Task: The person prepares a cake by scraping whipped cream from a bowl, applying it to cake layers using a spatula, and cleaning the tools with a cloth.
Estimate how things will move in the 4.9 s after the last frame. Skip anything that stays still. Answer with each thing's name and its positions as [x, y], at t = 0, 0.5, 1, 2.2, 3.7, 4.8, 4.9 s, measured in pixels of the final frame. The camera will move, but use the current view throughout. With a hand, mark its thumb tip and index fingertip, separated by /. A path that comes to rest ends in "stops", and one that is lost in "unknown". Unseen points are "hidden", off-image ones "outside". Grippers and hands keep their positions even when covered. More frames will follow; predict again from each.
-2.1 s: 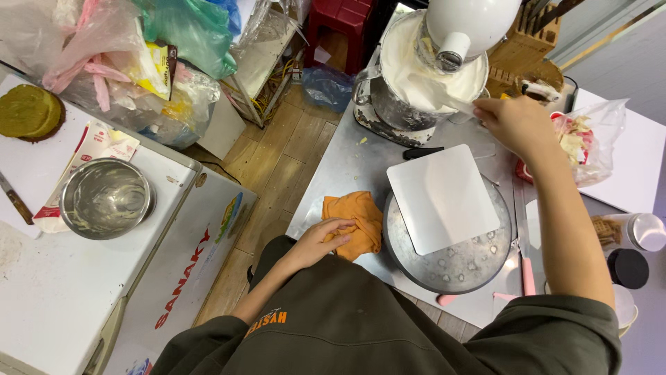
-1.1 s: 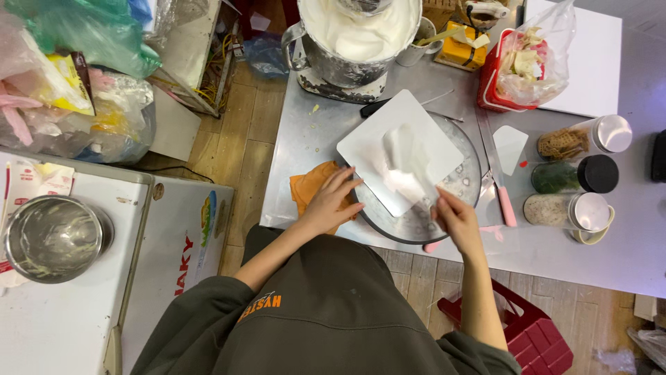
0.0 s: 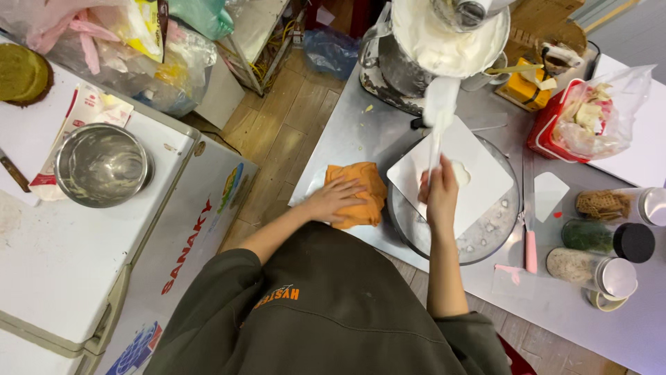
white silicone spatula: [436, 135] [354, 188] [349, 174] [635, 187] [349, 79] [558, 149] [541, 163]
orange cloth: [356, 191] [333, 187] [327, 190] [346, 194] [329, 183] stops
orange cloth: hidden hidden hidden [328, 204] [316, 196] stops
left hand: [348, 221]/[367, 200] [314, 207]/[328, 200] [298, 239]/[303, 215] [350, 229]/[354, 212] [296, 174]/[298, 160] [399, 194]/[399, 174] [399, 199]/[401, 178]
right hand: [435, 169]/[437, 154] [365, 223]/[370, 205] [362, 195]/[363, 177] [602, 208]/[601, 195] [385, 115]/[377, 96] [534, 188]/[539, 175] [520, 193]/[529, 181]

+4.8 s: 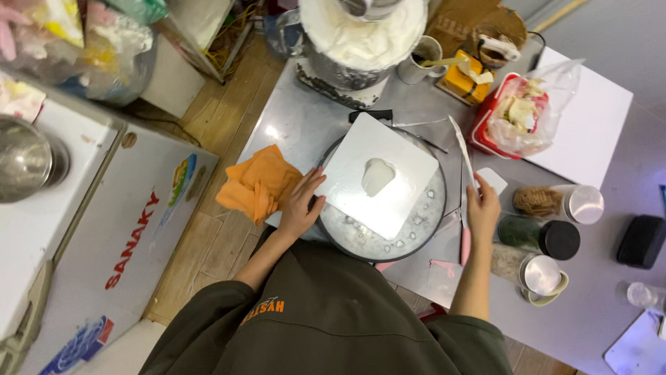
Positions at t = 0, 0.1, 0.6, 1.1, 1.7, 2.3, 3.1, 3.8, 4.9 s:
white silicone spatula: [464, 153] [455, 166] [427, 142] stops
white square cake board: [377, 175] [378, 177] [378, 177] [363, 183] [370, 177] stops
round metal cake turntable: [381, 195] [382, 196] [382, 194] [368, 198] [373, 194] stops
orange cloth: [262, 181] [262, 181] [262, 181] [262, 181] [262, 181] [247, 180] [222, 203] [160, 130] [274, 104]
long pink-handled palette knife: [385, 266] [385, 266] [385, 266] [432, 238] [429, 213] [311, 205] [232, 197] [301, 227] [330, 242]
left hand: [323, 196]/[322, 175] [324, 200]/[325, 180] [326, 200]/[321, 182] [312, 208]/[312, 191] [324, 207]/[314, 180] [236, 175]/[227, 175] [239, 222]/[236, 204] [175, 147]/[172, 134] [287, 136]/[261, 102]
right hand: [466, 190]/[472, 176] [456, 194]/[465, 182] [443, 231]/[446, 225] [417, 254]/[430, 240] [403, 250]/[427, 223] [313, 230]/[305, 235] [236, 241]/[237, 242] [310, 257]/[306, 272] [332, 273]/[327, 281]

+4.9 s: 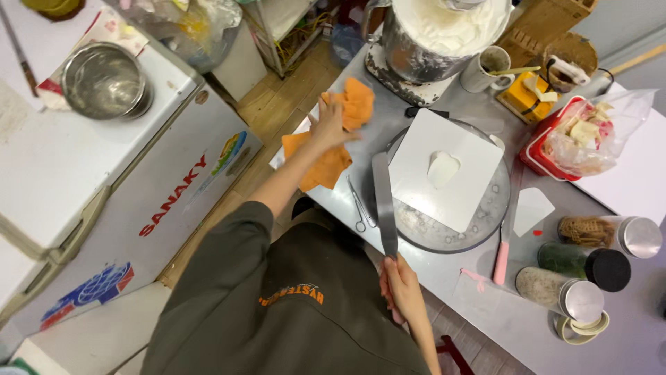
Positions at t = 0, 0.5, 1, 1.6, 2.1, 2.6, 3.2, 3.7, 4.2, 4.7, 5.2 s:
orange cloth: [353, 104] [378, 120] [348, 101] [372, 147] [383, 158] stops
long pink-handled palette knife: [388, 231] [369, 215] [359, 237] [353, 230] [310, 151] [238, 147] [219, 129] [202, 121] [245, 147] [430, 149] [520, 105]
green cake layer: [52, 4] [52, 4] [52, 4] [52, 4] [52, 4] [52, 4] [57, 12] [15, 53] [20, 74] [20, 74] hidden
green cake layer: hidden [81, 23] [81, 23] [81, 23] [81, 23] [81, 23] [81, 23] [81, 23] outside [72, 13] [209, 114]
left hand: [357, 135]/[341, 100] [383, 135]/[389, 125] [354, 116]/[358, 103] [375, 159]/[380, 146] [270, 183]/[261, 164] [80, 130]/[59, 121] [56, 18]/[44, 21] [40, 24]/[9, 6] outside [45, 20]/[68, 7] [184, 123]/[197, 110]
right hand: [387, 258]/[379, 267] [364, 241]/[359, 250] [348, 259]/[346, 265] [339, 255]/[341, 261] [310, 185]/[300, 178] [240, 172]/[238, 171] [205, 154]/[214, 144] [193, 144]/[203, 135] [231, 170]/[234, 171] [424, 184]/[433, 176] [532, 113]/[531, 114]

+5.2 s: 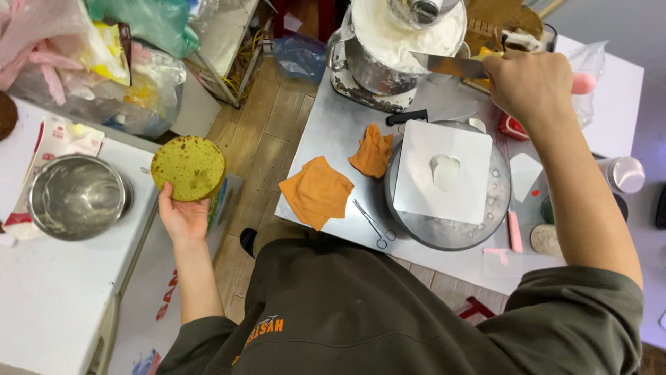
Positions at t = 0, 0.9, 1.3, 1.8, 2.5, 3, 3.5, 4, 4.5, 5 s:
white square cake board: [443, 172] [443, 172] [443, 172] [443, 167] [439, 169] [431, 162] [420, 162] [423, 164] [426, 163] [419, 161]
round metal cake turntable: [448, 186] [448, 186] [448, 186] [447, 181] [441, 185] [434, 179] [424, 178] stops
long pink-handled palette knife: [489, 71] [503, 88] [498, 86] [482, 63] [462, 166] [474, 207] [467, 190] [498, 82] [439, 93] [493, 167]
green cake layer: [188, 168] [452, 161] [449, 166] [444, 151] stops
left hand: [166, 185]/[172, 167] [449, 187]/[461, 174] [454, 207]/[473, 168] [418, 191]/[419, 149] [396, 181]/[375, 150] [385, 172]/[379, 173] [376, 175]/[370, 174] [377, 176]/[371, 178] [378, 171]/[371, 173] [377, 174]/[370, 160]
right hand: [502, 76]/[501, 76] [510, 92]/[510, 92] [507, 91]/[509, 88] [481, 66]/[483, 61] [479, 202]/[471, 176] [480, 231]/[475, 213] [482, 209]/[478, 193] [517, 93]/[502, 78] [446, 94]/[440, 84] [506, 201]/[502, 177]

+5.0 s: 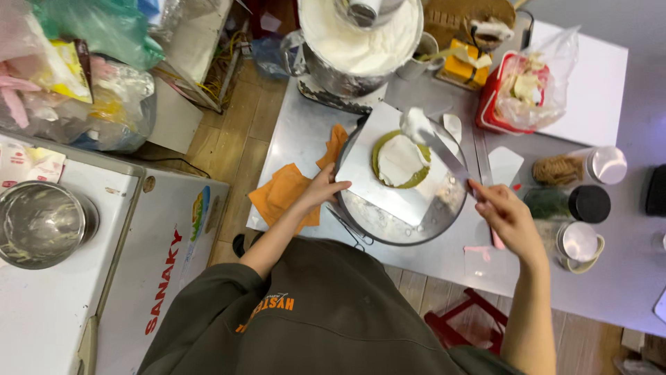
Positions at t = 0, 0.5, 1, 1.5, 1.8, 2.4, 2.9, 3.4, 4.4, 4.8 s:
long pink-handled palette knife: [461, 174] [457, 195] [448, 135] [392, 94] [410, 114] [479, 209] [442, 213] [482, 195] [488, 190] [391, 100]
left hand: [348, 183]/[343, 167] [349, 188]/[342, 170] [349, 190]/[344, 168] [350, 191]/[332, 168] [343, 192]/[326, 174] [347, 178]/[339, 162] [345, 177]/[333, 160] [346, 178]/[337, 163] [346, 178]/[339, 165] [340, 181]/[337, 170]
right hand: [475, 209]/[471, 184] [462, 217]/[461, 199] [470, 166]/[461, 145] [399, 94]/[393, 89] [424, 122]/[411, 112] [479, 229]/[475, 210] [455, 226]/[453, 208] [478, 212]/[476, 199] [488, 208]/[496, 191] [398, 121]/[392, 101]

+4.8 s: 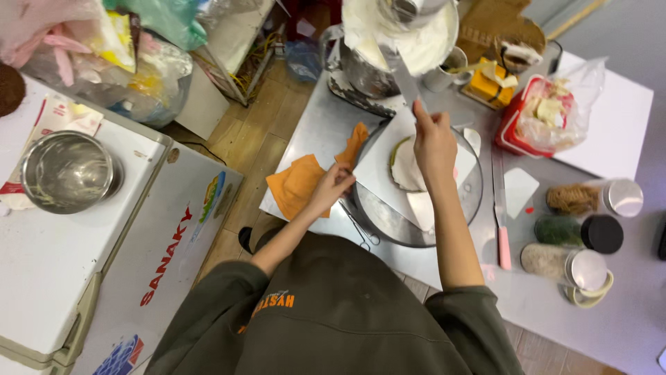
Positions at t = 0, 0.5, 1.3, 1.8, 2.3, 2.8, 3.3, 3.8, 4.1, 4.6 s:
long pink-handled palette knife: [413, 101] [374, 145] [192, 210] [149, 219] [256, 220] [304, 180] [375, 162] stops
brown chocolate cake layer: [8, 90] [8, 90] [8, 90] outside outside outside [288, 159] [314, 166] [324, 163] [340, 156]
wooden-handled pastry brush: [465, 69] [465, 69] [465, 69] [465, 69] [465, 69] [465, 69] [465, 69] [499, 40] [512, 36] [521, 39]
left hand: [353, 178]/[351, 168] [300, 203]/[297, 193] [20, 164]/[9, 162] [12, 83]/outside outside outside [235, 177]/[263, 149] [259, 187]/[284, 166] [269, 180]/[295, 164] [281, 176]/[307, 151]
right hand: [417, 123]/[414, 102] [400, 157]/[396, 142] [276, 223]/[287, 202] [255, 250]/[269, 231] [315, 238]/[330, 223] [328, 197]/[331, 193] [486, 77]/[502, 65] [497, 33]/[503, 29] [516, 24]/[520, 27] [520, 28]/[528, 31]

